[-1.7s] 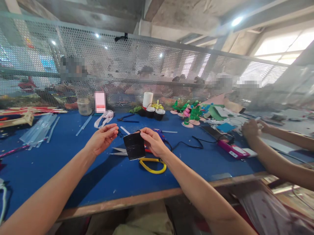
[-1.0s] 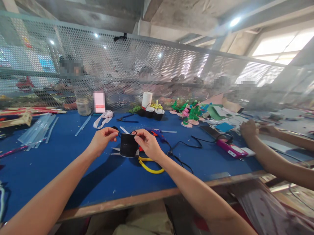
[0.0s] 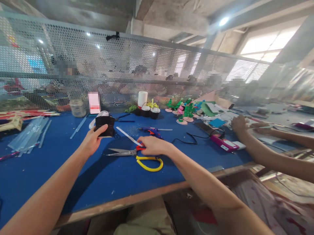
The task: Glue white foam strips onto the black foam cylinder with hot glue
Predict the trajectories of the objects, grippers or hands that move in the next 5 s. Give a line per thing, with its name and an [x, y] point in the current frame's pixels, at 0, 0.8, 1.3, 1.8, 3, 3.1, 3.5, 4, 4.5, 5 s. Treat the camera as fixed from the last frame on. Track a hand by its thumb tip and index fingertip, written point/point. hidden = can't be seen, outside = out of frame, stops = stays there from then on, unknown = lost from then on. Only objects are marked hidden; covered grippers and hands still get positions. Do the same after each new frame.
black foam cylinder cup: [104, 126] [87, 123] [99, 124] [100, 123] [115, 134] [115, 134] [115, 135] [113, 132] [121, 138] [113, 131]
red and yellow handled scissors: [136, 153] [130, 158] [140, 136] [136, 143] [139, 138] [139, 138] [139, 139] [142, 137] [133, 154] [132, 153]
left hand: [109, 125]/[109, 124] [92, 119]/[91, 120] [104, 123]/[100, 119] [103, 121]/[102, 121] [115, 128]/[118, 133] [115, 128]/[118, 133] [115, 129]/[117, 134] [113, 129]/[115, 129] [124, 146]/[123, 130] [119, 135]/[113, 126]
right hand: [142, 149]/[139, 144] [141, 169]/[132, 154] [137, 139]/[133, 138] [129, 155]/[132, 143] [130, 146]/[137, 137] [131, 146]/[137, 137] [133, 143]/[138, 137] [135, 142]/[138, 137] [133, 148]/[134, 144] [128, 142]/[130, 137]

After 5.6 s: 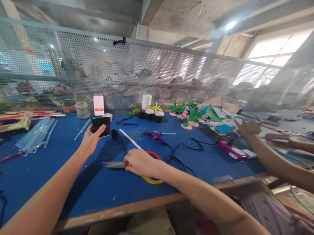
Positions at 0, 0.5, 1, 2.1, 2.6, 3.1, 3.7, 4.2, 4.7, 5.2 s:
black foam cylinder cup: [102, 127] [104, 126] [113, 133] [118, 141] [116, 141] [116, 140] [117, 141] [118, 141] [116, 139] [119, 141]
blue hot glue gun: [156, 135] [156, 135] [156, 135] [148, 130] [148, 132] [148, 132] [148, 131] [149, 130] [148, 132] [150, 129]
small black yarn ball: [114, 134] [115, 134] hidden [105, 131] stops
left hand: [106, 125]/[103, 123] [108, 126]/[107, 121] [118, 136]/[114, 128] [121, 141]/[118, 137] [120, 138]/[117, 137] [119, 139]/[117, 136] [120, 141]/[118, 135] [121, 144]/[119, 135] [120, 140]/[117, 133] [122, 146]/[120, 135]
right hand: [126, 169]/[126, 164] [111, 148]/[116, 143] [134, 129]/[135, 130] [145, 138]/[145, 138] [145, 139]/[149, 144] [146, 139]/[152, 145] [146, 139]/[153, 145] [146, 137]/[153, 144] [146, 139]/[156, 148] [147, 136]/[155, 145]

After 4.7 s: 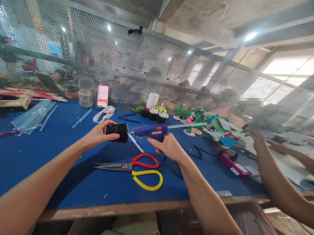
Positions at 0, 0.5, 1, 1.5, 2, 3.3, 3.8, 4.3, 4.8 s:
black foam cylinder cup: [117, 133] [120, 136] [118, 133] [117, 131] [121, 132] [122, 138] stops
blue hot glue gun: [153, 131] [156, 128] [156, 129] [154, 131] [159, 124] [154, 135] stops
white foam strip: [135, 142] [135, 142] [135, 142] [135, 142] [135, 142] [143, 125] [124, 151] [110, 154] [107, 155]
left hand: [120, 135]/[118, 126] [122, 141]/[121, 129] [120, 137]/[119, 126] [120, 132]/[117, 126] [122, 137]/[119, 129] [121, 123]/[119, 113] [139, 137]/[137, 142] [119, 145]/[116, 146] [120, 144]/[116, 146]
right hand: [149, 139]/[157, 149] [149, 135]/[157, 146] [149, 137]/[157, 147] [149, 138]/[155, 146] [155, 128]/[158, 133] [153, 125]/[152, 124] [137, 141]/[137, 136] [126, 148]/[126, 147] [127, 146]/[128, 148]

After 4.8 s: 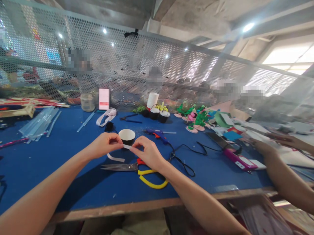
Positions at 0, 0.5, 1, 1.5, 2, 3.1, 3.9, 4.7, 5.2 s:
black foam cylinder cup: [127, 138] [127, 138] [127, 138] [127, 138] [126, 141] [127, 151] [129, 156] stops
white foam strip: [114, 157] [111, 154] [111, 153] [110, 153] [110, 152] [113, 156] [116, 156] [122, 149] [124, 146]
left hand: [125, 145]/[121, 147] [122, 142]/[116, 144] [121, 140]/[116, 142] [121, 140]/[116, 141] [120, 138]/[117, 137] [124, 145]/[123, 147] [127, 147]/[125, 149] [126, 147]/[125, 150] [130, 148]/[125, 151]
right hand: [131, 146]/[133, 149] [130, 143]/[130, 146] [129, 142]/[130, 147] [129, 142]/[130, 147] [130, 142]/[132, 147] [134, 147]/[137, 142] [131, 148]/[131, 142] [134, 147]/[132, 138] [132, 148]/[129, 141]

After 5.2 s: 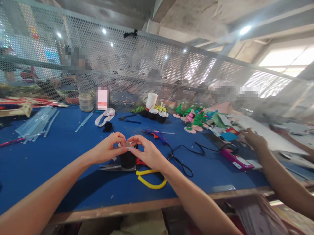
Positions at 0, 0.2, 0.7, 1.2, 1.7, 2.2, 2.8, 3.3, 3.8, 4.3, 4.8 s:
black foam cylinder cup: [128, 157] [128, 157] [128, 156] [123, 140] [120, 136] [109, 126] [122, 132] [124, 133] stops
red and yellow handled scissors: [136, 170] [136, 170] [136, 170] [136, 170] [134, 170] [141, 157] [144, 143] [144, 143] [144, 143] stops
white foam strip: [123, 146] [124, 146] [123, 149] [106, 150] [103, 150] [96, 146] [109, 147] stops
left hand: [128, 148]/[124, 151] [127, 148]/[123, 151] [125, 148]/[123, 151] [120, 134]/[117, 137] [115, 129]/[112, 132] [105, 123]/[101, 125] [118, 131]/[115, 133] [119, 133]/[116, 134] stops
right hand: [130, 148]/[128, 142] [132, 149]/[128, 141] [132, 147]/[129, 140] [151, 129]/[152, 131] [144, 179]/[132, 159] [143, 170]/[137, 153] [138, 152]/[142, 143] [137, 149]/[142, 141] [138, 149]/[142, 141] [140, 148]/[142, 140] [141, 146]/[143, 140]

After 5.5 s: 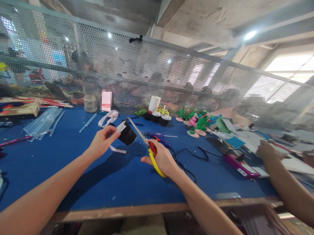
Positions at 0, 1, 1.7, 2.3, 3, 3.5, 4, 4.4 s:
black foam cylinder cup: [127, 133] [115, 122] [127, 145] [131, 151] [133, 163] [134, 163] [136, 161] [136, 161]
red and yellow handled scissors: [149, 146] [132, 157] [150, 153] [168, 159] stops
white foam strip: [112, 147] [112, 120] [128, 146] [131, 150] [131, 155] [131, 156] [134, 153] [133, 153]
left hand: [121, 132]/[118, 134] [112, 125]/[110, 125] [126, 147]/[124, 150] [130, 151]/[127, 154] [128, 155]/[129, 152] [130, 158]/[128, 157] [130, 153]/[129, 152] [131, 152]/[128, 155]
right hand: [140, 157]/[146, 143] [131, 164]/[132, 151] [148, 155]/[153, 154] [143, 153]/[141, 141] [135, 155]/[139, 157] [136, 154]/[136, 156] [138, 150]/[139, 154] [137, 150]/[137, 153]

